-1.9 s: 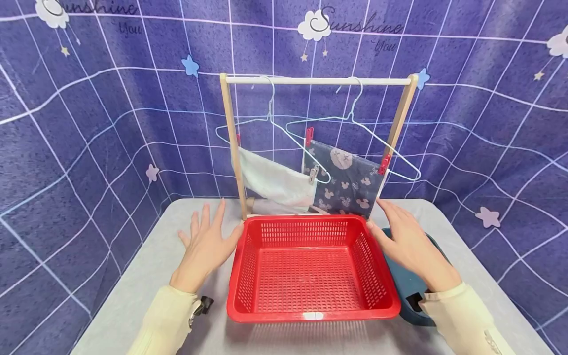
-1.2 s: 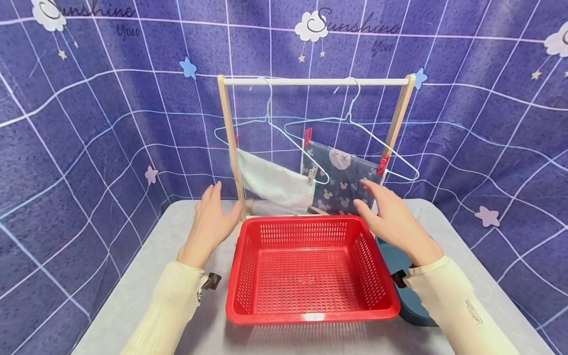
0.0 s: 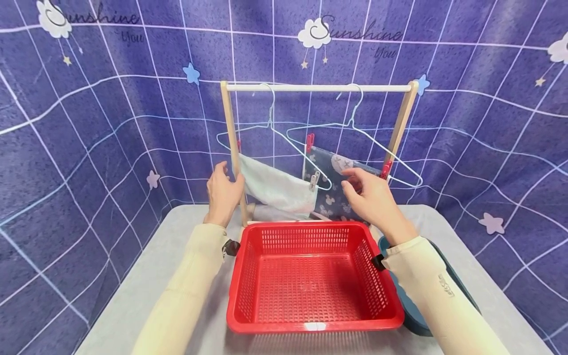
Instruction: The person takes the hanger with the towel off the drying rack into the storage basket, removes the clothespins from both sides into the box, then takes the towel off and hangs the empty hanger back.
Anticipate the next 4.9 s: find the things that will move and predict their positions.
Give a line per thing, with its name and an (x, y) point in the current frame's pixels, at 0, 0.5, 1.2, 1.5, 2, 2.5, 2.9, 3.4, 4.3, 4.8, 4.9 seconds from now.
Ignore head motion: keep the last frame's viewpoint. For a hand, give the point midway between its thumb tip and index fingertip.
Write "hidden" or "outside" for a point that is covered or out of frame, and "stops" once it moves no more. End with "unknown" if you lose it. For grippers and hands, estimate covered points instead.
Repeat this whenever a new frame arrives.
light blue wire hanger: (270, 126) (270, 126) (270, 126) (270, 125) (271, 126) (272, 126) (273, 121) (287, 113) (306, 116) (305, 127) (304, 133)
white towel: (277, 189) (277, 189) (277, 189) (278, 188) (278, 189) (280, 188) (281, 184) (291, 181) (314, 190) (315, 204) (313, 208)
gray clothespin: (314, 180) (314, 180) (314, 180) (315, 182) (314, 182) (317, 179) (319, 175) (335, 170) (368, 180) (375, 190) (376, 193)
red clothespin: (239, 147) (239, 147) (239, 147) (241, 146) (241, 147) (242, 149) (242, 146) (251, 142) (263, 149) (258, 165) (254, 170)
left hand: (226, 167) (228, 167) (233, 170) (233, 171) (233, 171) (233, 171) (233, 171) (234, 172) (226, 167) (219, 155) (220, 155)
right hand: (336, 178) (326, 172) (315, 168) (313, 168) (312, 168) (316, 166) (318, 162) (334, 156) (367, 161) (372, 170) (372, 173)

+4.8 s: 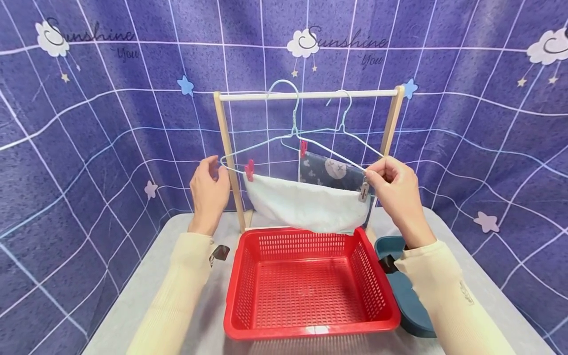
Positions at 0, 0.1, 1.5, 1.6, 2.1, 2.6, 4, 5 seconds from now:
light blue wire hanger: (295, 133) (294, 139) (298, 178) (299, 179) (293, 179) (290, 173) (291, 172) (295, 173)
white towel: (307, 207) (305, 212) (303, 244) (303, 246) (297, 246) (294, 239) (297, 239) (300, 241)
gray clothespin: (364, 191) (365, 195) (366, 220) (366, 222) (359, 221) (356, 209) (359, 210) (361, 213)
red clothespin: (250, 171) (247, 176) (243, 222) (243, 223) (239, 227) (238, 224) (240, 223) (243, 225)
left hand: (213, 162) (214, 162) (221, 208) (222, 209) (217, 210) stops
right hand: (361, 172) (361, 176) (362, 202) (361, 203) (356, 204) (357, 201) (351, 211) (354, 211)

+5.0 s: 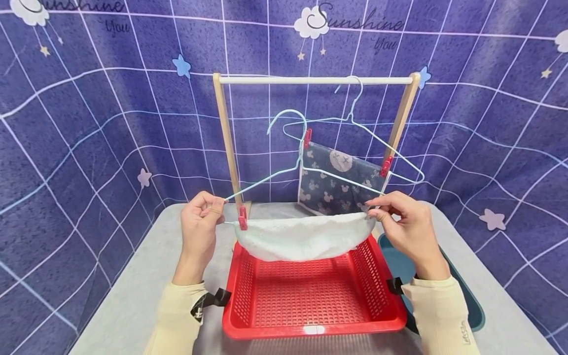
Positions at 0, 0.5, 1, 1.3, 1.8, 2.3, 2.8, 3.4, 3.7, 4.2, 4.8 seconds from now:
gray clothespin: (371, 210) (373, 214) (375, 212) (375, 210) (375, 210) (375, 210) (386, 203) (418, 208) (415, 214) (411, 223) (403, 237)
right hand: (364, 208) (367, 209) (370, 208) (372, 209) (371, 209) (371, 210) (381, 203) (414, 202) (411, 207) (403, 215) (396, 233)

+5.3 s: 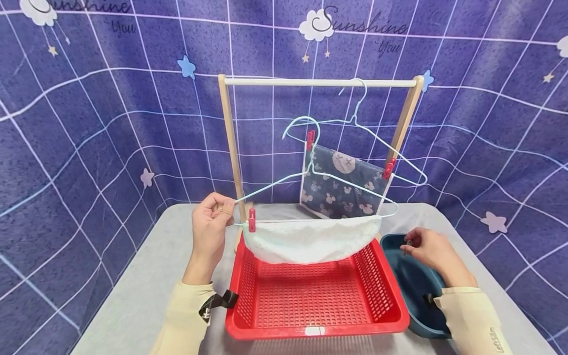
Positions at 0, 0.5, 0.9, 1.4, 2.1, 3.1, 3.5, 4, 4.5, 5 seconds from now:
white towel: (311, 241) (312, 240) (312, 241) (312, 241) (314, 241) (303, 253) (298, 256) stops
gray clothespin: (406, 245) (402, 260) (395, 260) stops
right hand: (399, 245) (398, 248) (400, 242) (406, 225) (379, 209) (268, 213) (253, 217) stops

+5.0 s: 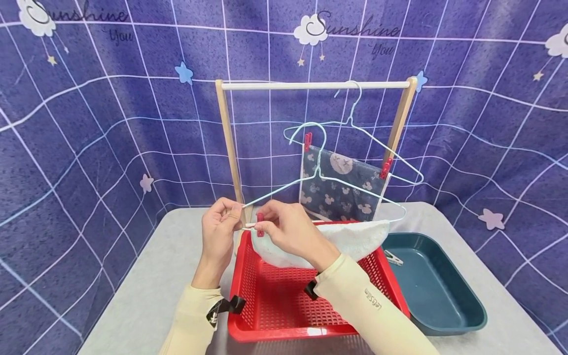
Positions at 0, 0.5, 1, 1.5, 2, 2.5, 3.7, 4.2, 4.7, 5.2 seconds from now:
white towel: (293, 258) (292, 259) (292, 259) (292, 258) (294, 257) (297, 256) (303, 249) (310, 245) (313, 243) (315, 243)
red clothespin: (260, 226) (260, 229) (261, 230) (260, 228) (263, 224) (269, 221) (301, 217) (330, 220) (379, 216) (424, 218)
right hand: (252, 222) (252, 222) (253, 223) (254, 220) (256, 216) (263, 215) (290, 220) (320, 224) (369, 218) (415, 218)

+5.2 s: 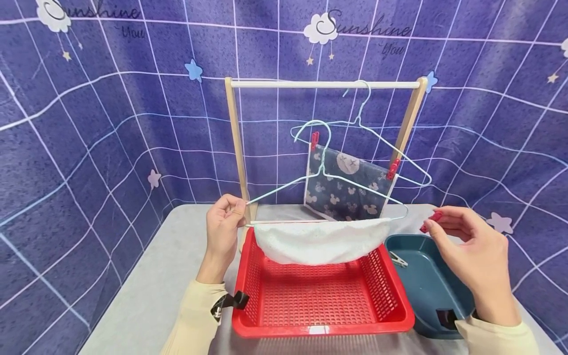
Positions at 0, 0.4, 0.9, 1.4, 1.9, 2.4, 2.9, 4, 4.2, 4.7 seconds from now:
light blue wire hanger: (322, 173) (322, 172) (322, 173) (322, 173) (322, 173) (322, 173) (322, 173) (312, 165) stops
red clothespin: (432, 220) (435, 224) (430, 230) (426, 239) (426, 242) (425, 247) (402, 272) stops
right hand: (422, 219) (426, 222) (418, 229) (415, 240) (414, 246) (414, 250) (410, 249) (385, 222) (384, 220) (376, 221)

